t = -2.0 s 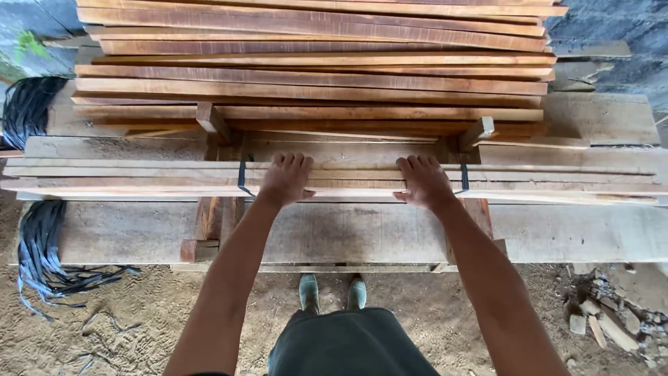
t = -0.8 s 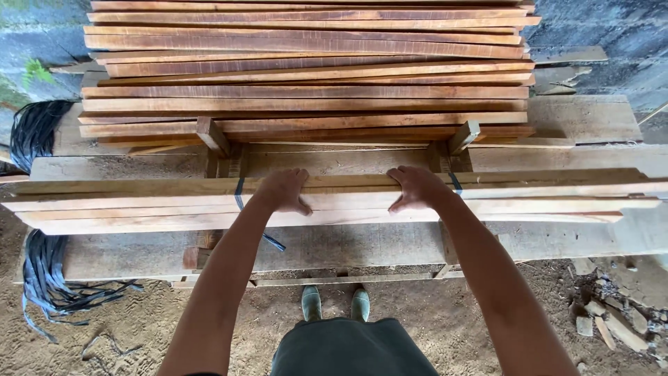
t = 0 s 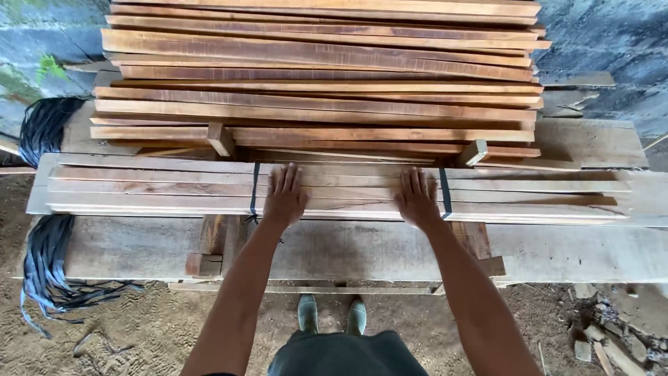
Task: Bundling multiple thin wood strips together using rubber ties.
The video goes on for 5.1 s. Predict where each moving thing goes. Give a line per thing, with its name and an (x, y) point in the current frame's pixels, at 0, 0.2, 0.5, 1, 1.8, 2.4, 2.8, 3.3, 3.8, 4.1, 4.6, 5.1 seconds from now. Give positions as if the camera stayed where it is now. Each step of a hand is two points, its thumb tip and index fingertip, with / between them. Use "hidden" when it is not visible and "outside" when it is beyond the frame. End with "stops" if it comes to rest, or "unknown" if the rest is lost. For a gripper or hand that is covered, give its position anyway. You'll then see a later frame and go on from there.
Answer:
left hand: (307, 195)/(300, 171) (337, 200)/(338, 175) (339, 208)/(340, 180) (274, 217)/(285, 177) (278, 195)/(293, 173) (277, 201)/(295, 174) (273, 218)/(292, 185) (274, 188)/(284, 158) (341, 202)/(346, 166) (323, 190)/(346, 164) (290, 199)/(292, 166) (294, 199)/(288, 164)
right hand: (396, 195)/(403, 171) (356, 198)/(365, 172) (357, 202)/(364, 173) (402, 224)/(412, 174) (417, 214)/(413, 174) (418, 213)/(412, 175) (423, 229)/(413, 187) (427, 203)/(424, 167) (366, 211)/(375, 162) (377, 204)/(365, 163) (407, 201)/(411, 166) (400, 200)/(413, 168)

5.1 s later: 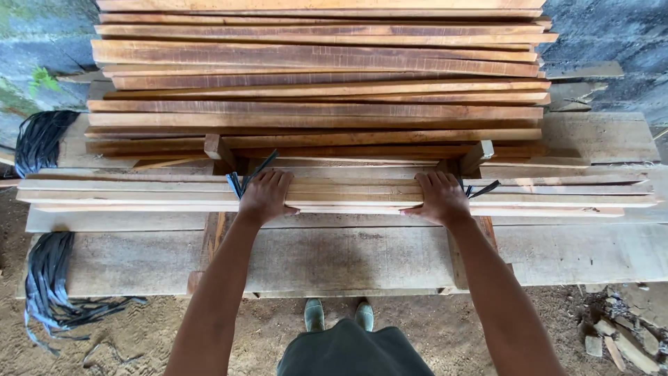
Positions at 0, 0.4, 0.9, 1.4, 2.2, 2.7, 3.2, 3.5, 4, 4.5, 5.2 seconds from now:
tied bundle of pale wood strips: (351, 193) (351, 192) (350, 189) (356, 204) (355, 224) (350, 209) (346, 200) (344, 191) stops
left hand: (296, 211)/(289, 175) (294, 210)/(292, 174) (293, 207)/(287, 176) (296, 220)/(288, 188) (296, 236)/(291, 196) (302, 222)/(286, 183) (301, 205)/(288, 180) (299, 200)/(290, 176) (298, 198)/(290, 173) (299, 196)/(288, 173) (291, 216)/(296, 223)
right hand: (404, 210)/(418, 177) (406, 210)/(417, 176) (405, 210)/(421, 178) (412, 220)/(423, 190) (415, 238)/(417, 198) (412, 208)/(421, 184) (402, 202)/(414, 180) (405, 196)/(413, 176) (405, 193)/(411, 173) (405, 191)/(415, 170) (376, 165)/(399, 183)

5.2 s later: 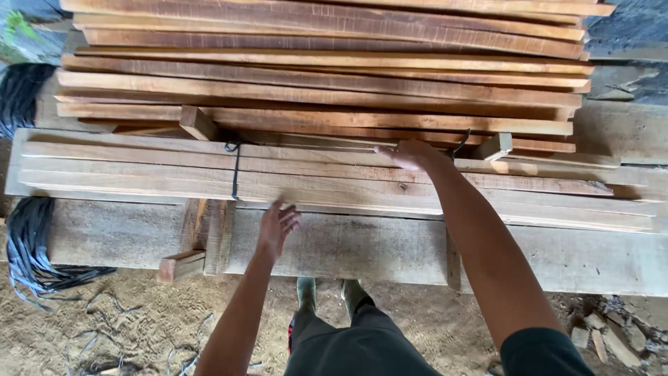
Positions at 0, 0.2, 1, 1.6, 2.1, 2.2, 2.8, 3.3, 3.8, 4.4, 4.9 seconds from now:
tied bundle of pale wood strips: (339, 180) (338, 180) (343, 183) (350, 200) (433, 265) (472, 286) outside outside outside outside outside
left hand: (279, 196)/(286, 203) (275, 191)/(279, 198) (281, 186)/(285, 197) (279, 187)/(267, 190) (297, 165)/(276, 136) (320, 170)/(299, 142) (601, 218)/(564, 174) outside/(650, 222) outside outside outside/(636, 218)
right hand: (376, 148)/(400, 170) (374, 148)/(394, 157) (384, 169)/(402, 175) (400, 179)/(425, 190) (528, 238)/(550, 241) (561, 265)/(577, 269) outside outside outside outside outside

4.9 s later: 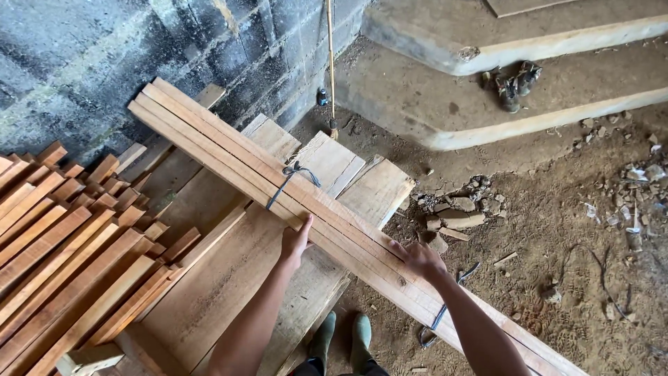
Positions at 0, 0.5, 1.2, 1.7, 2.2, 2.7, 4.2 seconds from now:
tied bundle of pale wood strips: (357, 249) (357, 242) (363, 234) (363, 237) (367, 236) (369, 234) (380, 192)
left hand: (313, 216)/(299, 229) (322, 227)/(306, 231) (318, 223)/(299, 199) (314, 227)/(295, 202) (301, 205)/(276, 194) (304, 219)/(283, 202) outside
right hand: (393, 243)/(411, 267) (387, 245)/(403, 269) (396, 239)/(412, 261) (337, 251)/(349, 207) (315, 232)/(317, 189) (315, 233)/(320, 193) outside/(181, 346)

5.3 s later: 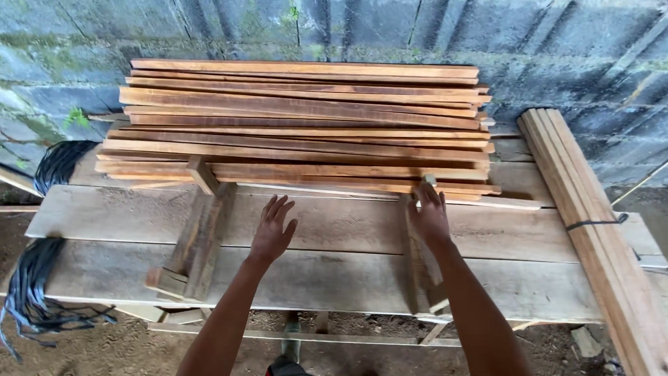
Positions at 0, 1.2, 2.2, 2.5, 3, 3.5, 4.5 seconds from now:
left hand: (295, 224)/(295, 206) (218, 183)/(216, 173) (211, 171)/(210, 168) (241, 175)/(235, 166) (243, 179)/(237, 166) (239, 170)/(232, 150) (234, 160)/(226, 143)
right hand: (411, 205)/(410, 191) (421, 188)/(429, 185) (410, 190)/(417, 189) (364, 180)/(371, 168) (364, 179)/(372, 168) (372, 166)/(385, 152) (392, 170)/(396, 155)

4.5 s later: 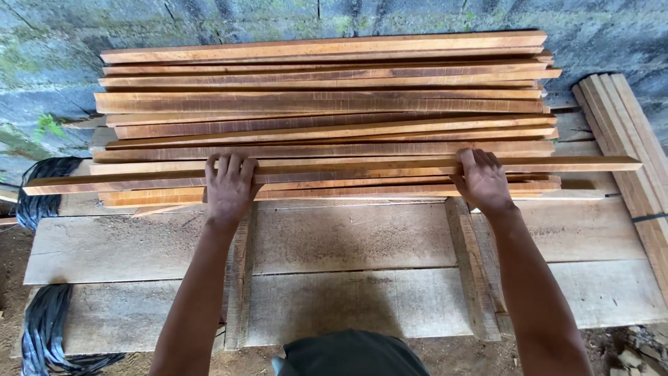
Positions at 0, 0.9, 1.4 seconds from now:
thin orange-brown wood strip: (336, 170) (342, 223) (349, 234)
left hand: (261, 183)/(251, 166) (287, 234)/(269, 219) (296, 243)/(281, 230)
right hand: (452, 178)/(458, 161) (430, 229)/(440, 208) (424, 238)/(429, 222)

